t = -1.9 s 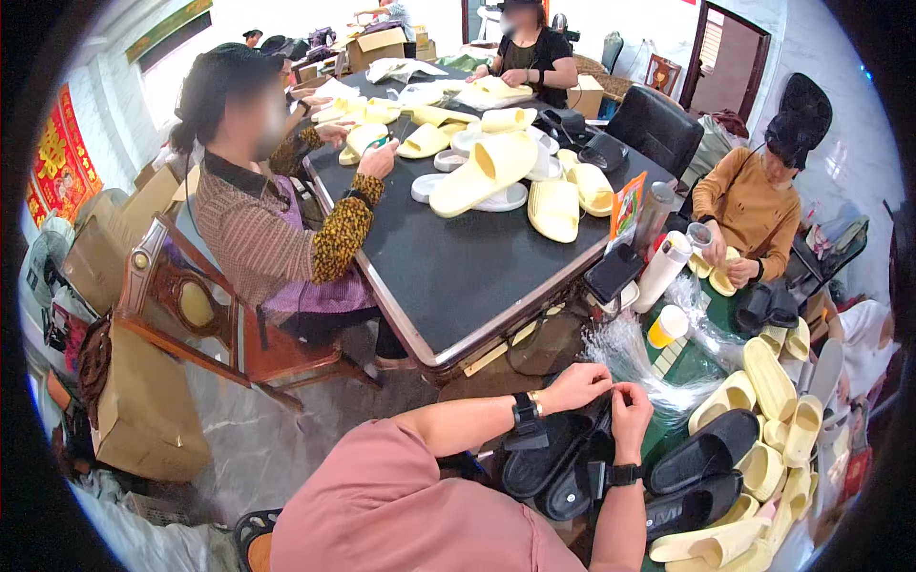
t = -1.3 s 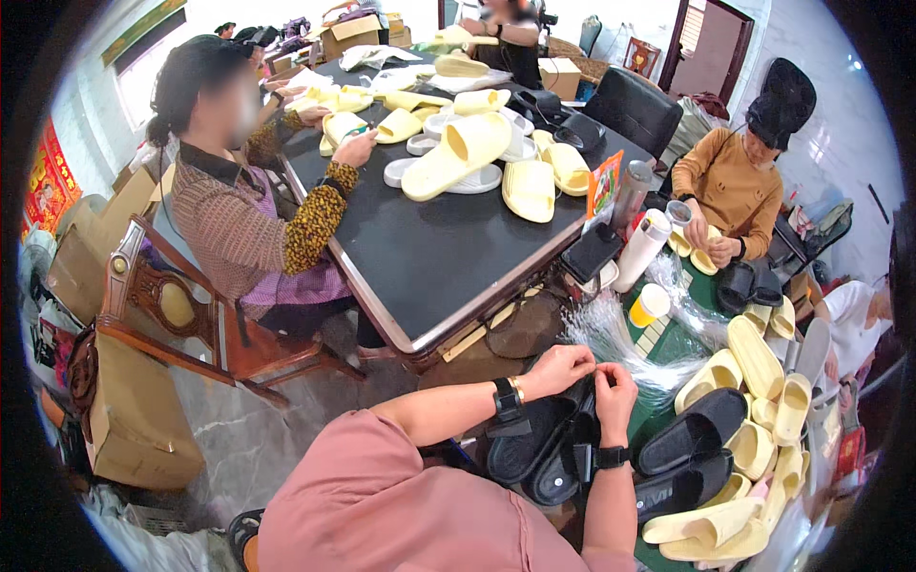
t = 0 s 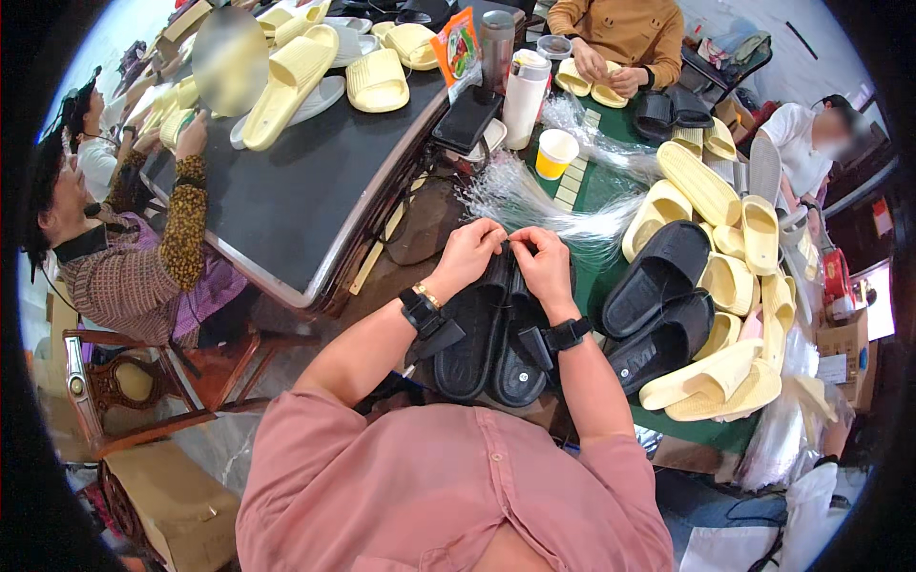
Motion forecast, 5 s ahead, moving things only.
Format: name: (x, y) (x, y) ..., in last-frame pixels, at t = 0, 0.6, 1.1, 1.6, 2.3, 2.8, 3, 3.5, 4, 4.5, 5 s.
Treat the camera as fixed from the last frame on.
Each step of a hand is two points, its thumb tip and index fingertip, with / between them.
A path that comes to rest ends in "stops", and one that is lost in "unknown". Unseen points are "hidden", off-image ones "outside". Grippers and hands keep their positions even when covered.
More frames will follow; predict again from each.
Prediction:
black slide slipper: (468, 337) (468, 337) (468, 337) (468, 337) (468, 337) (468, 337) (468, 337) (468, 337) (468, 337) (560, 297) (711, 233)
black slide slipper with size sticker: (521, 347) (521, 347) (521, 347) (521, 347) (521, 347) (521, 347) (521, 347) (521, 347) (529, 322) (639, 271) (749, 317)
pale yellow slide slipper: hidden hidden hidden (290, 155) (290, 155) (290, 155) (290, 155) (290, 155) (290, 155) (284, 145) (420, 231)
pale yellow slide slipper with size sticker: hidden hidden hidden (265, 88) (265, 88) (265, 88) (265, 88) (265, 88) (265, 88) (264, 87) (502, 100)
left hand: (499, 232)/(499, 236) (512, 235)/(511, 238) (500, 232)/(500, 234) (500, 233)/(500, 237) (512, 241)/(513, 248) (513, 243)/(512, 249) (511, 238)/(512, 246) (514, 242)/(512, 245) (404, 208)/(392, 171) (300, 170)/(262, 128) (391, 316)/(411, 244)
right hand: (515, 243)/(515, 239) (528, 244)/(528, 241) (516, 240)/(517, 237) (515, 241)/(517, 238) (522, 245)/(524, 240) (520, 246)/(524, 242) (521, 246)/(524, 241) (521, 251)/(524, 247) (527, 284)/(544, 242) (698, 278)/(705, 227) (718, 276)/(727, 253)

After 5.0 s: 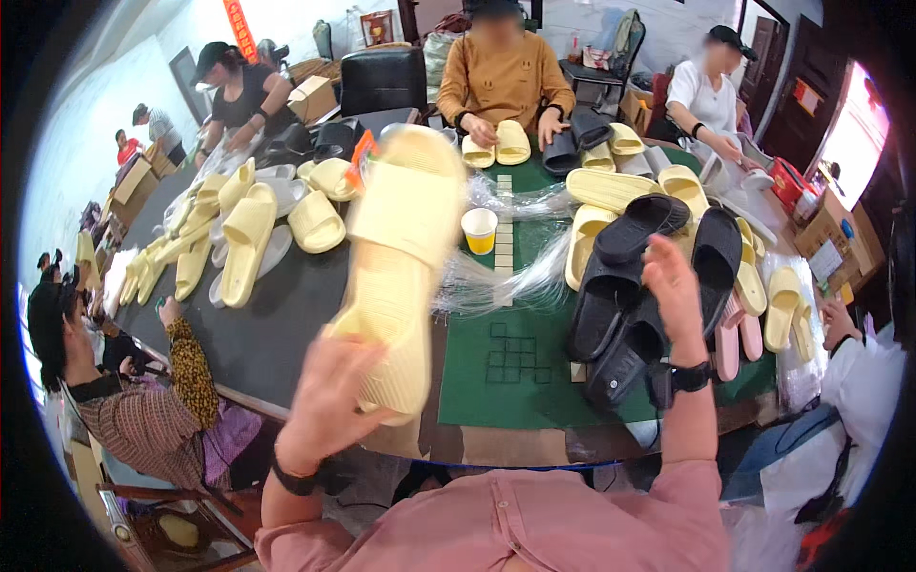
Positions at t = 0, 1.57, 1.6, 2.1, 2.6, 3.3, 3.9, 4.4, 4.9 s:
pale yellow slide slipper: (384, 336) (436, 400) (439, 407) (450, 400) stops
pale yellow slide slipper with size sticker: (406, 214) (534, 380) (526, 386) (506, 391) (513, 393) stops
thin clear plastic loop fastener: hidden hidden hidden hidden hidden hidden hidden (549, 287) (557, 311)
left hand: (386, 409)/(378, 348) (445, 364)/(425, 316) (452, 367)/(430, 316) (449, 393)/(428, 361) (456, 397)/(437, 370) (448, 382)/(437, 363) (452, 388)/(441, 371) (447, 393)/(442, 372) (450, 396)/(447, 375)
right hand: (652, 263)/(655, 238) (555, 310)/(556, 293) (546, 315)/(552, 293) (521, 358)/(533, 341) (554, 310)/(556, 309) (551, 306)/(555, 302) (551, 301)/(554, 303) (549, 295)/(552, 296) (560, 313)/(562, 311)

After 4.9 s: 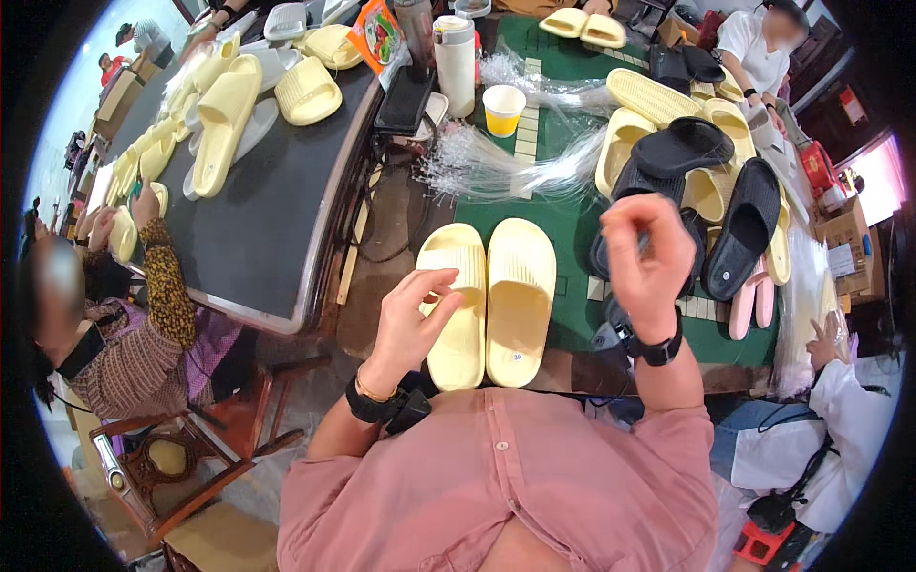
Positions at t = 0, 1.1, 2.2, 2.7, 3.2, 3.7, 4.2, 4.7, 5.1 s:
thin clear plastic loop fastener: (604, 217) (472, 376) (474, 319) (448, 274) (458, 256) (455, 255) (454, 257) (452, 259) (460, 257)
left hand: (454, 297)/(453, 272) (460, 367)/(434, 388) (459, 318)/(441, 338) (419, 241)/(408, 250) (434, 233)/(427, 232) (433, 239)/(427, 239) (433, 243)/(427, 242) (433, 242)/(426, 240) (439, 238)/(434, 237)
right hand: (607, 221)/(611, 219) (489, 406)/(499, 399) (491, 340)/(499, 337) (493, 331)/(499, 331) (501, 319)/(509, 315) (492, 343)/(502, 297) (516, 343)/(515, 312) (511, 358)/(510, 340) (507, 330)/(506, 305)

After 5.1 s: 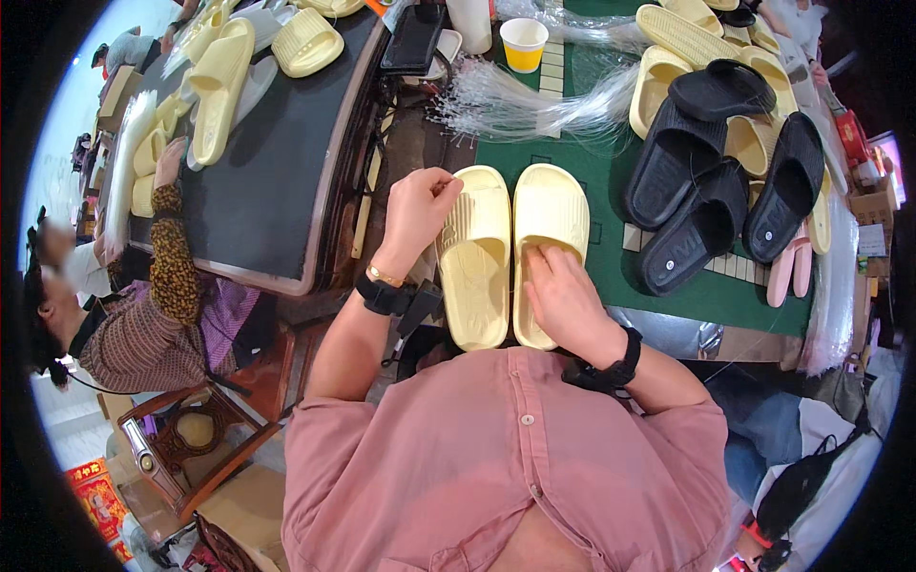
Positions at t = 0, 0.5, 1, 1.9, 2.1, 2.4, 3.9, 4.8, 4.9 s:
stack of clear plastic bags: (129, 164) (129, 164) (129, 164) (129, 164) (129, 164) (129, 164) (266, 193) (278, 201) (277, 201)
thin clear plastic loop fastener: (479, 203) (537, 179) (549, 171) (524, 171) (528, 173) (524, 167) hidden hidden hidden
left hand: (455, 183)/(449, 182) (516, 186)/(523, 177) (527, 191)/(526, 184) (519, 179)/(515, 177) (520, 180)/(516, 176) (513, 168)/(512, 168) (520, 172)/(521, 167) (532, 178)/(535, 164) (531, 179)/(534, 164)
right hand: (532, 283)/(531, 255) (531, 269)/(528, 253) (543, 268)/(539, 245) (532, 174)/(524, 168) (531, 176)/(526, 169) (535, 172)/(532, 171) (312, 101)/(348, 46) (308, 138)/(327, 125) (308, 139)/(325, 130)

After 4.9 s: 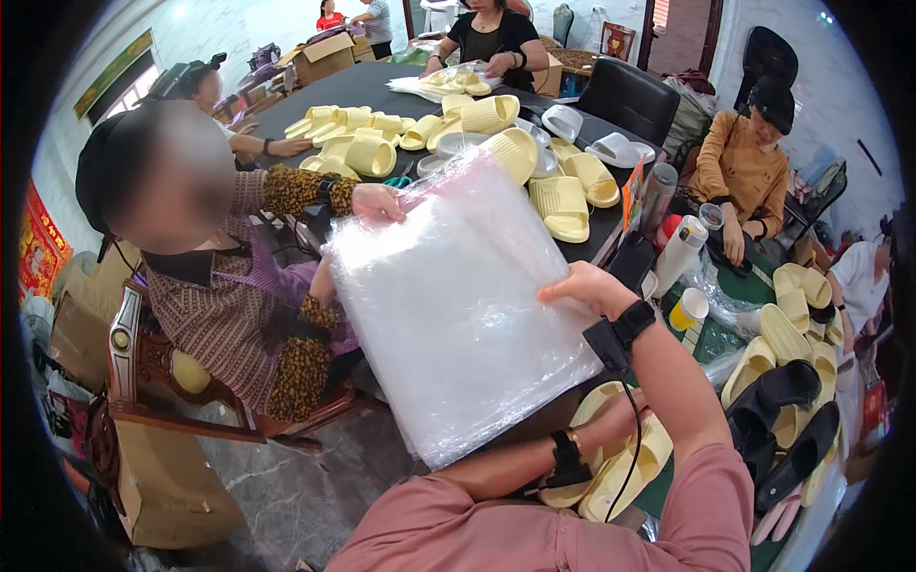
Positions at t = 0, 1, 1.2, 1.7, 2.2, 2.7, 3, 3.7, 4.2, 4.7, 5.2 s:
stack of clear plastic bags: (461, 307) (860, 425) hidden hidden hidden hidden (846, 461) hidden hidden hidden hidden
clear plastic bag with red label: hidden (616, 445) (616, 445) (616, 445) (616, 445) (616, 445) (616, 445) (610, 431) (642, 420) hidden hidden
left hand: (646, 411)/(654, 402) (625, 393)/(627, 389) (621, 394)/(622, 389) (625, 395)/(625, 389) (610, 390)/(611, 385) (609, 390)/(609, 388) (612, 395)/(614, 390) (628, 402)/(629, 396) (622, 394)/(621, 391) (610, 387)/(611, 386) (624, 387)/(625, 386)

